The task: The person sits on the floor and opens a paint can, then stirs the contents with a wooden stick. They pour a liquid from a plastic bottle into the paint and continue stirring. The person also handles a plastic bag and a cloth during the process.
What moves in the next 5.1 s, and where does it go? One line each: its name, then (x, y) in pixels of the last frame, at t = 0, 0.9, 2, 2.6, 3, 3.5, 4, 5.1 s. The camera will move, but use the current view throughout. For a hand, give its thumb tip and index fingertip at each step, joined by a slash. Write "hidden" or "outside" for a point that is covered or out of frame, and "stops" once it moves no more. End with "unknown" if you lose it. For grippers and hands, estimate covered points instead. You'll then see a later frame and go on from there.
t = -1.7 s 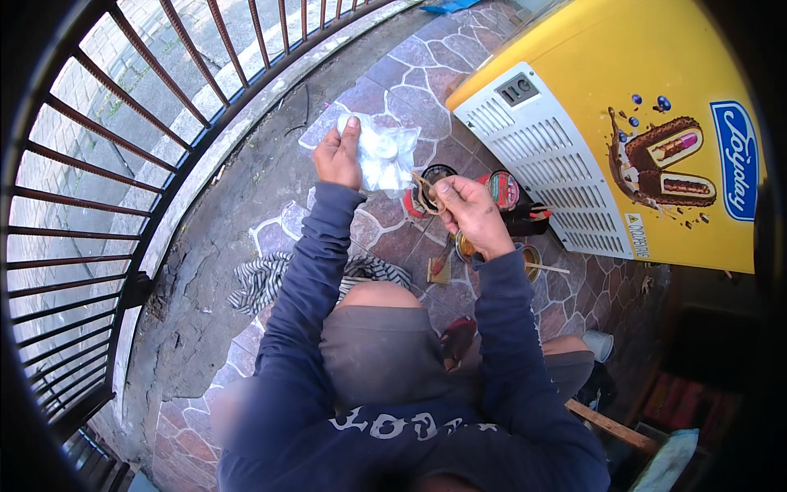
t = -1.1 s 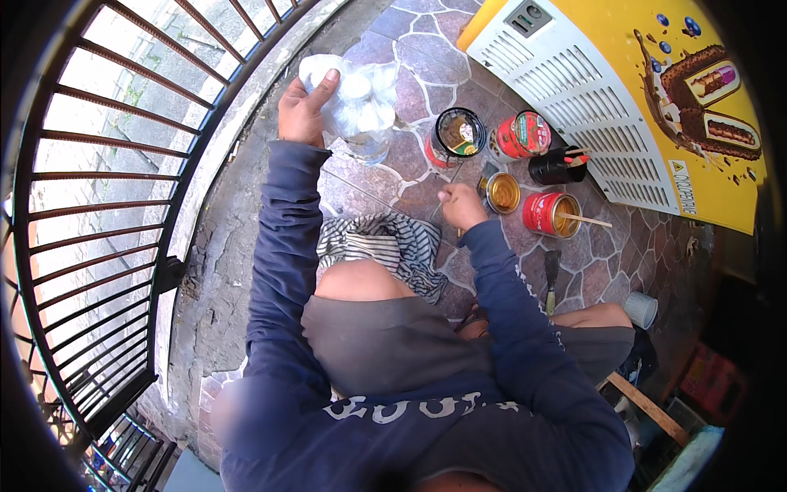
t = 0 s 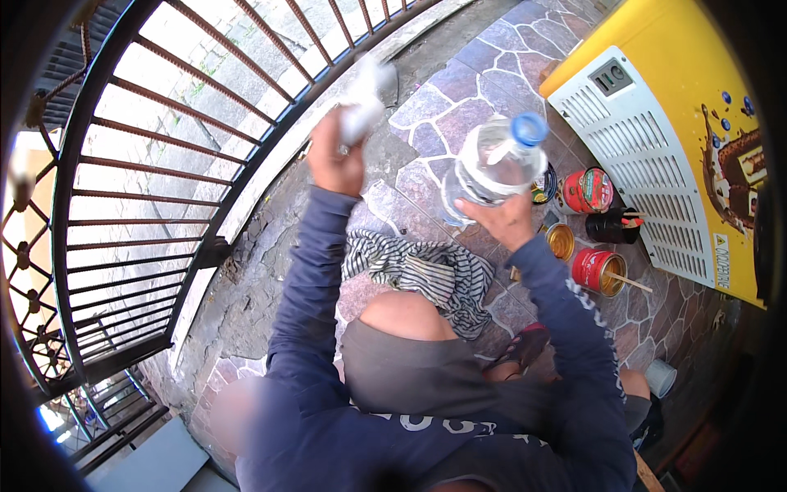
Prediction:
clear plastic bottle with blue neck: (494, 166) (674, 212) (697, 265) (594, 277) (587, 274) (583, 271) (590, 273) (590, 270)
small translucent white plastic bag: (365, 101) (582, 293) stops
left hand: (361, 138)/(357, 119) (591, 258)/(605, 128) (638, 290)/(645, 172) (549, 300)/(568, 239) (549, 291)/(562, 245) (548, 284)/(555, 240) (554, 284)/(560, 245) (555, 282)/(562, 234)
right hand: (460, 203)/(482, 160) (592, 272)/(648, 210) (697, 280)/(701, 265) (630, 267)/(623, 268) (633, 269)/(626, 274) (630, 268)/(624, 269) (627, 270)/(622, 277) (631, 265)/(627, 266)

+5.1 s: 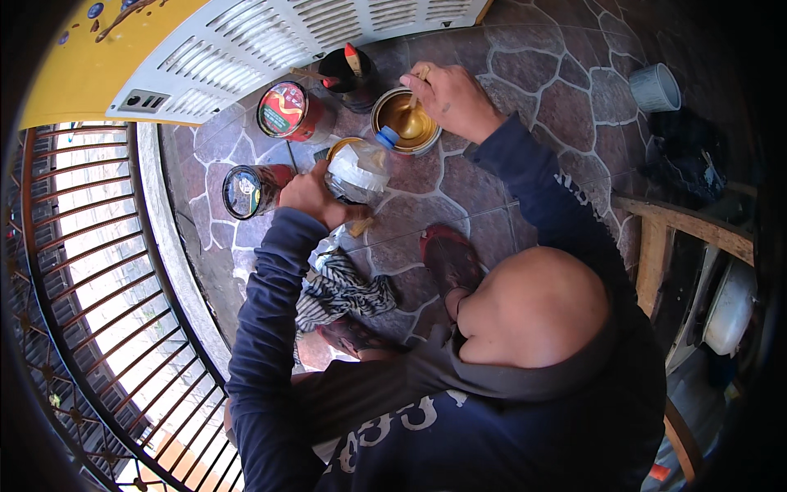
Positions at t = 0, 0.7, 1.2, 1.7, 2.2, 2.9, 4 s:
wooden stirring stick: (414, 98) (414, 99) (418, 80) (414, 80) (408, 99) (407, 101) (411, 88)

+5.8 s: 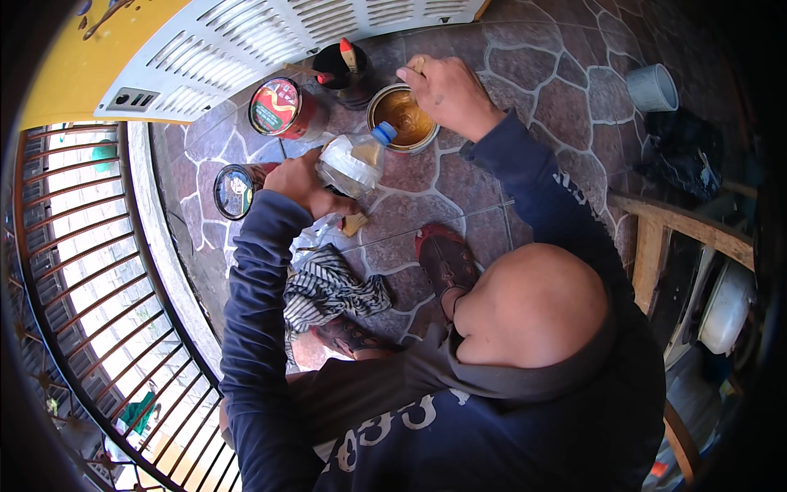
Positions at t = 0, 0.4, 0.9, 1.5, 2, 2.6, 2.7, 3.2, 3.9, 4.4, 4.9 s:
clear plastic bottle with blue neck: (350, 164) (350, 160) (351, 159) (337, 169) (176, 200) (124, 171) (142, 142) (185, 130) (186, 137) stops
small translucent white plastic bag: (316, 234) (316, 234) (316, 234) (316, 234) (316, 234) (316, 234) (316, 234) (288, 251) (255, 274) (246, 291) (235, 294)
wooden stirring stick: (413, 84) (400, 87) (409, 83) (398, 97) (392, 99) (416, 87) (410, 100) (404, 98) (422, 104) (411, 98) (407, 97)
left hand: (350, 205)/(322, 161) (349, 203)/(322, 159) (351, 204)/(323, 159) (344, 212)/(319, 152) (193, 215)/(186, 151) (122, 144)/(107, 133) (157, 120)/(133, 113) (210, 125)/(186, 115) (267, 229)/(260, 232) (266, 249)/(250, 247) (240, 298)/(237, 267)
right hand: (391, 84)/(402, 90) (392, 75)/(402, 77) (395, 76)/(406, 78) (390, 85)/(400, 89) (384, 81)/(395, 86) (398, 80)/(411, 86) (397, 82)/(406, 88) (390, 85)/(404, 94) (405, 85)/(419, 90) (391, 86)/(404, 91) (385, 86)/(403, 93)

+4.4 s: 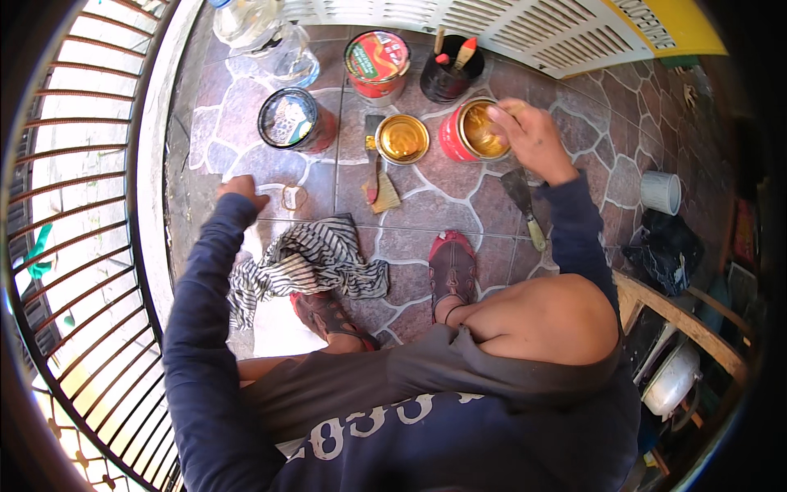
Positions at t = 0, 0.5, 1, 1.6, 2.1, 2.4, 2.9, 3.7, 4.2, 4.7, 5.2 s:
small translucent white plastic bag: (255, 234) (239, 231) (243, 234) (243, 241) (241, 243) (224, 215) (128, 181) (103, 57) (157, 38) (201, 28) (178, 24)
wooden stirring stick: (499, 119) (495, 117) (508, 118) (509, 114) (510, 125) (515, 130) (520, 131) (529, 132) stops
left hand: (267, 198)/(249, 190) (217, 241)/(225, 206) (228, 243)/(230, 205) (225, 240)/(224, 219) (220, 238)/(216, 224) (201, 213)/(200, 197) (191, 136)/(200, 117) (205, 5)/outside outside outside outside
right hand: (497, 102)/(497, 110) (490, 99)/(495, 111) (503, 94)/(509, 104) (514, 104)/(512, 113) (522, 106)/(517, 113) (527, 121)/(523, 127) (386, 138)/(386, 103) (271, 10)/(240, 7) (295, 199)/(294, 190) (303, 189)/(310, 184) outside

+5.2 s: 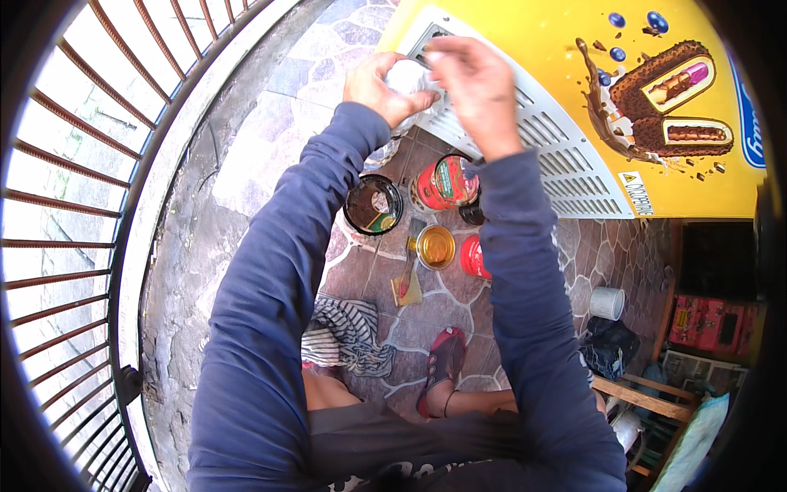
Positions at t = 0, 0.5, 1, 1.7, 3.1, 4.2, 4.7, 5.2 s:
clear plastic bottle with blue neck: (391, 133) (391, 133) (391, 133) (391, 133) (391, 133) (376, 135) (399, 151) (413, 156)
small translucent white plastic bag: (409, 84) (392, 89) (401, 87) (403, 89) (413, 94) (389, 102) (412, 120) (419, 128)
tan rubber band: hidden hidden hidden hidden (411, 103) (395, 153) (438, 121) (461, 124)
left hand: (429, 97)/(408, 62) (422, 98)/(406, 64) (413, 102)/(412, 59) (410, 53)/(410, 44) (414, 121)/(407, 71) (406, 92)/(398, 83) (430, 129)/(420, 99) (429, 139)/(424, 103)
right hand: (441, 63)/(435, 54) (408, 82)/(397, 74) (413, 82)/(421, 69) (403, 95)/(414, 80) (394, 97)/(424, 66) (398, 199)/(411, 194) (452, 131)/(456, 110) (444, 121)/(461, 102)

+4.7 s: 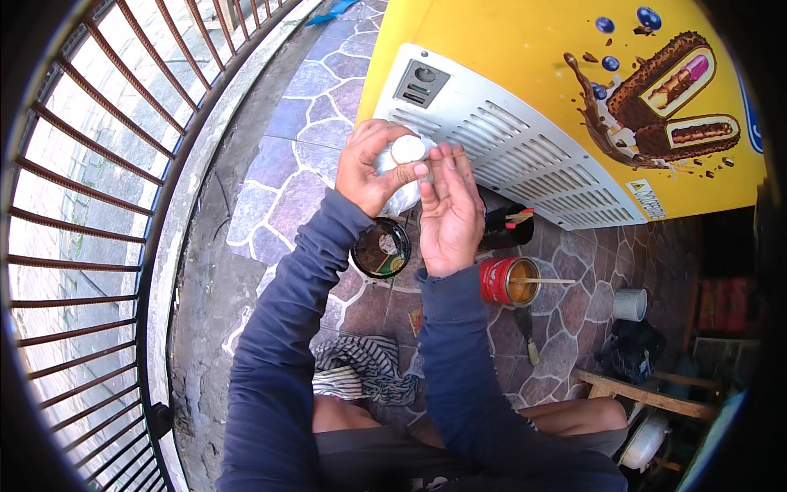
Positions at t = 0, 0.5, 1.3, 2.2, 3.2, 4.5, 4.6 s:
clear plastic bottle with blue neck: (401, 191) (414, 195) (402, 177) (356, 162) stops
small translucent white plastic bag: (406, 166) (413, 174) (401, 161) (370, 139) stops
tan rubber band: (433, 160) (455, 163) (406, 166) hidden hidden hidden hidden
left hand: (425, 172)/(411, 141) (425, 182)/(416, 145) (427, 189)/(397, 108) (295, 155)/(268, 126) (280, 391)/(276, 370) (325, 436)/(315, 405) (324, 435)/(315, 404)
right hand: (448, 170)/(452, 144) (437, 164)/(454, 137) (392, 143)/(397, 138) (539, 261)/(532, 261) (524, 255)/(523, 259) (533, 258)/(529, 259) (532, 258)/(529, 259)

